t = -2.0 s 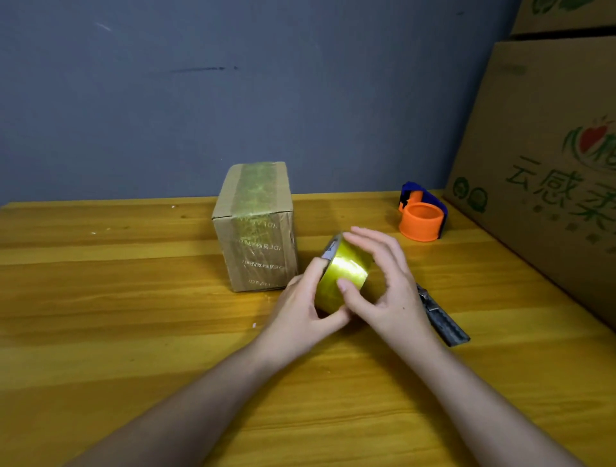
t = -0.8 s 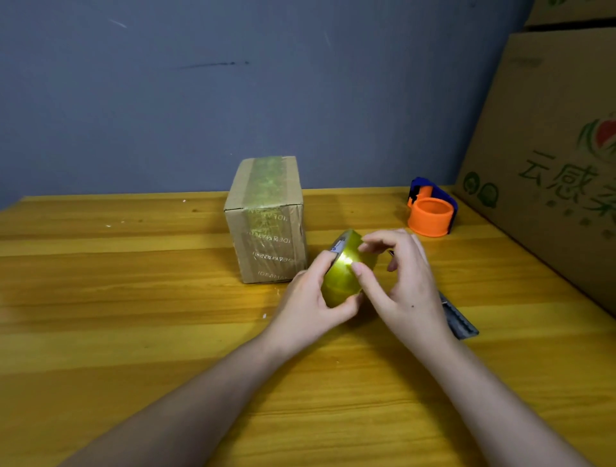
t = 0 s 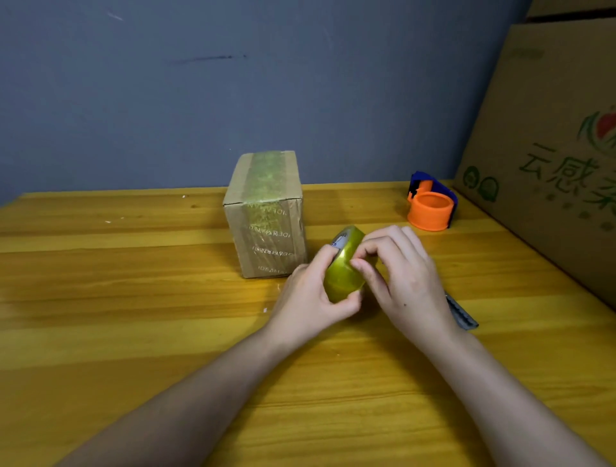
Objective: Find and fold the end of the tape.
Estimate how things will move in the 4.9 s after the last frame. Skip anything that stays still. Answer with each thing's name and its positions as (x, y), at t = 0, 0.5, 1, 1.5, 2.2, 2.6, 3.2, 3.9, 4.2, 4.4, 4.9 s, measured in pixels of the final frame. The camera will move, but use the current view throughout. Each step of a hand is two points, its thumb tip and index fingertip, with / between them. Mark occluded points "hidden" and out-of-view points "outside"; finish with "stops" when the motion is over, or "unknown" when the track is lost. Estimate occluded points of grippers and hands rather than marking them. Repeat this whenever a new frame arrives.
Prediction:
yellowish packing tape roll: (346, 264) (341, 257) (358, 271) (358, 271) (360, 264) (352, 292) (335, 294) (346, 298) (358, 305) (355, 302) (357, 308)
left hand: (360, 290)/(348, 266) (361, 275)/(345, 259) (365, 280)/(344, 287) (370, 276)/(343, 268) (373, 247)/(351, 264) (362, 264)/(368, 272) (355, 248)/(350, 269) (369, 252)/(344, 259) (358, 200)/(347, 185) (362, 179)/(358, 177) (364, 174)/(361, 178)
right hand: (354, 254)/(359, 253) (351, 262)/(356, 254) (393, 232)/(397, 231) (388, 238)/(393, 237) (390, 218)/(394, 216) (399, 190)/(408, 189) (386, 173)/(396, 170) (373, 161)/(382, 156) (357, 163)/(365, 155) (360, 160)/(366, 153) (386, 157)/(397, 127)

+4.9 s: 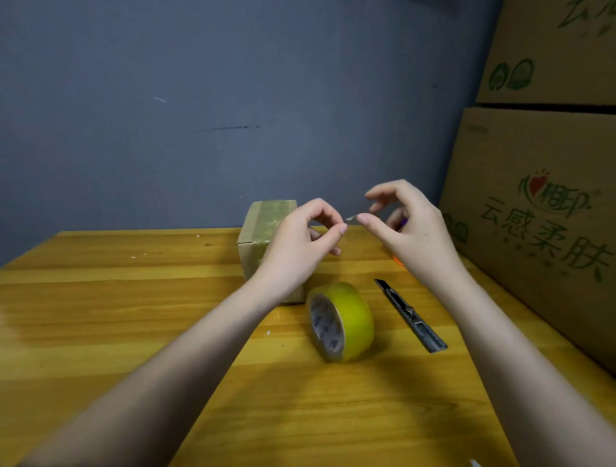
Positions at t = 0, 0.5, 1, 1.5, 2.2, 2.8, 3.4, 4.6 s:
yellowish packing tape roll: (341, 322) (337, 319) stops
left hand: (345, 223)/(342, 227) (333, 222)/(331, 226) (324, 226)/(322, 228) (330, 222)/(309, 208) (334, 225)/(316, 211) (332, 227)/(310, 217) (331, 225)/(310, 218) (335, 226)/(335, 216)
right hand: (359, 212)/(367, 192) (355, 217)/(356, 217) (352, 222)/(356, 216) (361, 227)/(364, 225) (351, 233)/(347, 223) (350, 229)/(346, 230) (354, 229)/(350, 229) (348, 228)/(343, 228)

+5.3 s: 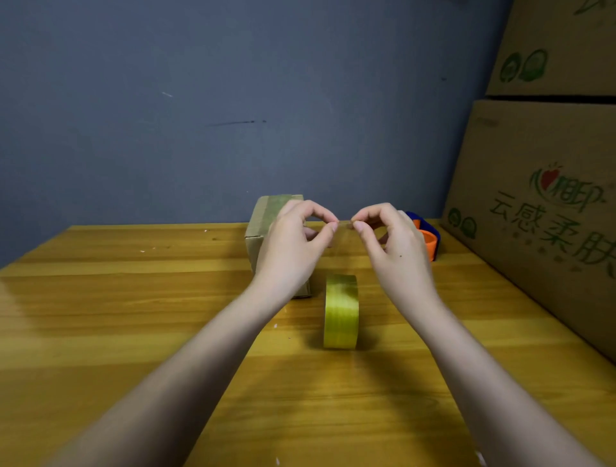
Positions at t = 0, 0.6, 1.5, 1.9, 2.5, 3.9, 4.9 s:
yellowish packing tape roll: (341, 312) (341, 311) (341, 314) (340, 313) (342, 309) (335, 281) (355, 286)
left hand: (339, 220)/(340, 224) (343, 230)/(344, 228) (340, 224)/(346, 234) (322, 264)/(318, 289) (350, 277)/(353, 294) (345, 284)/(332, 294) (378, 288)/(351, 295)
right hand: (357, 219)/(353, 220) (357, 221)/(356, 220) (353, 222)/(349, 228) (348, 224)/(349, 223) (365, 216)/(367, 216) (347, 257)/(342, 252) (357, 232)/(327, 258)

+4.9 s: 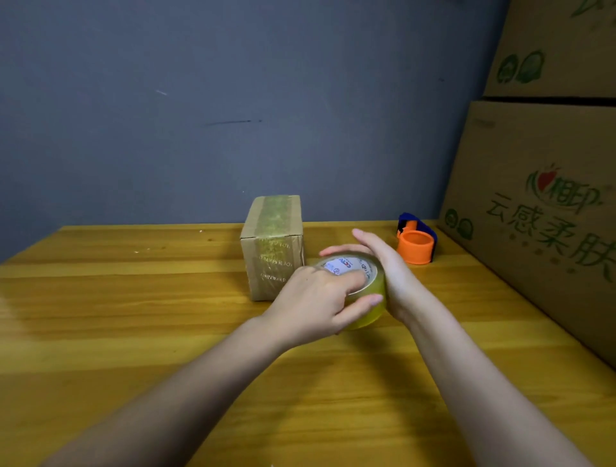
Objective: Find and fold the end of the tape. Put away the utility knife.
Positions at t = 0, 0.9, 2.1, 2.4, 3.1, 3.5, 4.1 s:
yellowish packing tape roll: (352, 289) (373, 256) (369, 247) stops
black and silver utility knife: (414, 313) (414, 313) (414, 313) (414, 313) (373, 288) (359, 264) (351, 264)
left hand: (375, 291)/(348, 298) (361, 253)/(347, 243) (373, 260)/(339, 233) (389, 280)/(363, 256) (377, 284)/(362, 267) (354, 288)/(352, 275) (350, 285)/(347, 298)
right hand: (354, 233)/(324, 259) (405, 221)/(401, 227) (377, 244)/(396, 236) (396, 279)/(414, 279) (372, 294)/(378, 286) (350, 264)/(352, 265) (346, 265)/(336, 263)

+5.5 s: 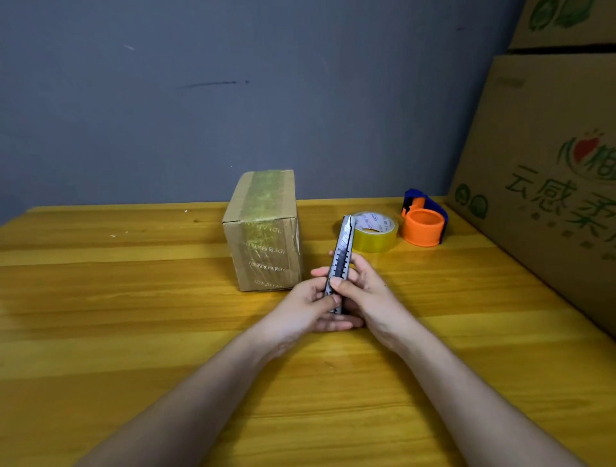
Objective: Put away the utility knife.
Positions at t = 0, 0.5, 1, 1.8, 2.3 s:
black and silver utility knife: (340, 264) (338, 259) (344, 246) (335, 242) (334, 238)
left hand: (344, 297)/(358, 286) (350, 295)/(338, 274) (354, 269)/(343, 248) (325, 251)/(326, 251) (332, 248)/(327, 251)
right hand: (329, 280)/(326, 256) (333, 275)/(339, 250) (340, 253)/(352, 239) (345, 241)/(341, 251) (342, 236)/(336, 251)

